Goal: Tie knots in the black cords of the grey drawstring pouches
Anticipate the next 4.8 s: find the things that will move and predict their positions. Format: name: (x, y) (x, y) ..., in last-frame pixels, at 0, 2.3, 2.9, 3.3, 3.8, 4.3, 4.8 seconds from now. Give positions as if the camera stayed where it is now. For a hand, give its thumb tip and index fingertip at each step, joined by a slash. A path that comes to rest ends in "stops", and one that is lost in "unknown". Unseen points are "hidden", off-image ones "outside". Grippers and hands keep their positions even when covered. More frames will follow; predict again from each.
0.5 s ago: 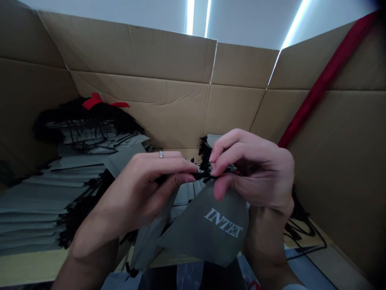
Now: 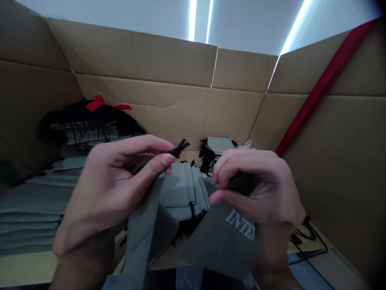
grey INTEX drawstring pouch: (147, 222) (190, 185) (199, 228) (196, 220) (195, 215) (182, 226) (178, 221)
grey INTEX drawstring pouch: (226, 234) (235, 220) (239, 219) (237, 211) (231, 211) (220, 214) (213, 213)
left hand: (175, 157)/(177, 155) (153, 126)/(157, 134) (202, 200)/(207, 185) (209, 175)/(215, 174) (208, 182)/(203, 165) (195, 171)/(205, 172) (189, 176)/(194, 178)
right hand: (198, 210)/(224, 197) (209, 170)/(223, 174) (204, 179)/(218, 175) (202, 172)/(214, 167) (213, 173)/(211, 174) (207, 174)/(205, 169) (203, 174)/(199, 171)

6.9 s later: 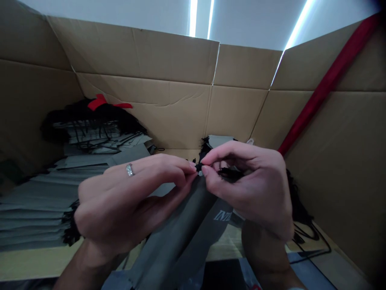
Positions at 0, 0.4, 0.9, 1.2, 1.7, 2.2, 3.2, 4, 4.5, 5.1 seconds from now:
grey INTEX drawstring pouch: (175, 234) (174, 225) (179, 224) (180, 232) (189, 235) (181, 225) (179, 215) (181, 241) (180, 239) (181, 244)
grey INTEX drawstring pouch: (214, 224) (210, 223) (209, 220) (213, 220) (219, 231) (214, 219) (212, 212) (210, 223) (208, 233) (230, 241)
left hand: (192, 180)/(182, 188) (194, 182)/(190, 190) (192, 179)/(197, 190) (189, 184)/(180, 192) (190, 179)/(170, 189) (190, 181)/(191, 191) (193, 188)/(203, 193) (193, 187)/(170, 213) (195, 188)/(166, 201) (192, 187)/(199, 186)
right hand: (204, 172)/(202, 171) (204, 169)/(201, 167) (200, 167)/(197, 166) (204, 174)/(202, 174) (203, 175)/(203, 177) (204, 171)/(201, 173) (204, 170)/(202, 172) (203, 179)/(203, 191) (203, 182)/(206, 188) (196, 197)/(199, 182)

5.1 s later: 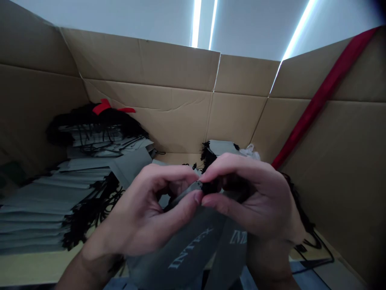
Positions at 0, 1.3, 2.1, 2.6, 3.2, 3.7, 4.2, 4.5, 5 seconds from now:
grey INTEX drawstring pouch: (184, 248) (192, 233) (194, 235) (191, 233) (193, 228) (191, 258) (189, 244) (192, 249) (188, 245)
grey INTEX drawstring pouch: (232, 246) (247, 243) (238, 247) (240, 247) (247, 249) (245, 255) (244, 253) (249, 252) (258, 254)
left hand: (194, 192)/(201, 191) (185, 191)/(197, 178) (199, 182)/(207, 181) (198, 185)/(205, 186) (193, 192)/(203, 184) (215, 206)/(204, 226) (202, 190)/(202, 203) (202, 200)/(203, 220) (190, 174)/(179, 200)
right hand: (198, 202)/(202, 187) (200, 201)/(213, 174) (206, 182)/(212, 186) (203, 186)/(209, 179) (192, 210)/(199, 179) (203, 238)/(209, 201) (193, 221)/(205, 195) (198, 229)/(213, 199) (201, 205)/(209, 163)

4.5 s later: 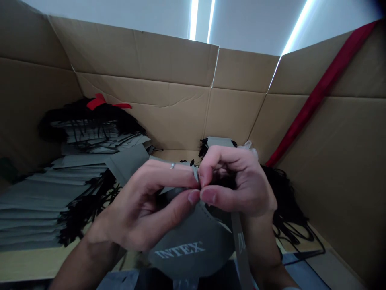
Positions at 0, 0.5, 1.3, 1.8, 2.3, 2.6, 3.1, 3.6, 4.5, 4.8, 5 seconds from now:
grey INTEX drawstring pouch: (186, 243) (182, 239) (180, 248) (176, 224) (181, 230) (183, 228) (188, 227) (191, 226) (187, 259) (184, 250) (178, 227)
grey INTEX drawstring pouch: (241, 246) (250, 248) (230, 245) (230, 243) (218, 242) (220, 240) (223, 237) (244, 240) (249, 248) (249, 246) (239, 233)
left hand: (197, 195)/(197, 214) (185, 169)/(174, 195) (196, 177)/(192, 197) (192, 178)/(190, 190) (195, 175)/(197, 187) (196, 174)/(195, 187) (198, 174)/(191, 191) (195, 173)/(194, 187) (202, 205)/(198, 206) (191, 180)/(176, 196) (180, 162)/(163, 189)
right hand: (192, 224)/(207, 194) (195, 200)/(204, 157) (184, 190)/(201, 177) (186, 185)/(199, 178) (188, 177)/(202, 173) (190, 171)/(203, 168) (190, 174)/(203, 171) (192, 187)/(204, 161) (196, 212)/(203, 191) (202, 192)/(199, 163) (201, 173)/(198, 153)

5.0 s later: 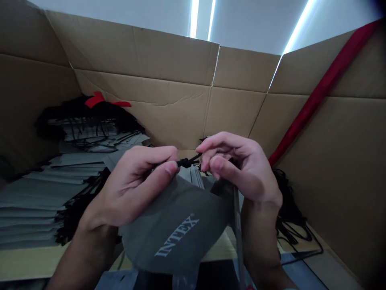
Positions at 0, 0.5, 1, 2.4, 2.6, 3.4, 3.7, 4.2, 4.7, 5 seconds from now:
grey INTEX drawstring pouch: (176, 227) (177, 234) (176, 234) (180, 214) (180, 214) (170, 210) (167, 196) (167, 202) (174, 228) (166, 215)
grey INTEX drawstring pouch: (238, 234) (229, 239) (224, 236) (225, 235) (226, 235) (229, 216) (241, 216) (229, 221) (212, 232) (206, 213)
left hand: (180, 160)/(161, 188) (182, 161)/(167, 186) (194, 168)/(175, 185) (197, 173)/(190, 186) (197, 174)/(188, 189) (185, 154)/(176, 173) (181, 147)/(168, 164) (186, 149)/(169, 165) (210, 167)/(204, 177) (198, 155)/(189, 172)
right hand: (200, 172)/(197, 152) (185, 186)/(199, 168) (191, 177)/(198, 146) (183, 183)/(195, 166) (181, 184)/(196, 169) (216, 133)/(221, 147) (230, 132)/(233, 156) (231, 164)/(224, 145) (206, 193)/(199, 158) (194, 173)/(197, 161)

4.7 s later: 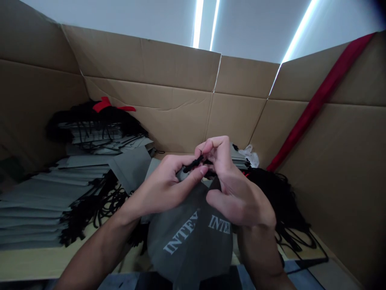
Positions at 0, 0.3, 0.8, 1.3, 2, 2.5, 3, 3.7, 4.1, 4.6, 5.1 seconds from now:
grey INTEX drawstring pouch: (178, 230) (170, 217) (162, 239) (163, 241) (161, 242) (154, 163) (149, 115) (148, 79) (121, 77) (106, 70) (159, 98)
grey INTEX drawstring pouch: (214, 234) (208, 215) (221, 207) (221, 208) (222, 209) (230, 213) (204, 208) (243, 209) (213, 205) (208, 210) (212, 216)
left hand: (212, 170)/(206, 181) (200, 159)/(192, 175) (201, 180)/(183, 197) (204, 186)/(184, 198) (200, 186)/(182, 198) unknown
right hand: (208, 196)/(202, 161) (196, 176)/(200, 164) (212, 176)/(210, 174) (205, 179)/(206, 181) (202, 182)/(204, 179) (210, 176)/(216, 157) (195, 158)/(199, 151) (238, 147)/(240, 161) (202, 167)/(220, 162) (195, 162)/(213, 160) (183, 177)/(192, 144)

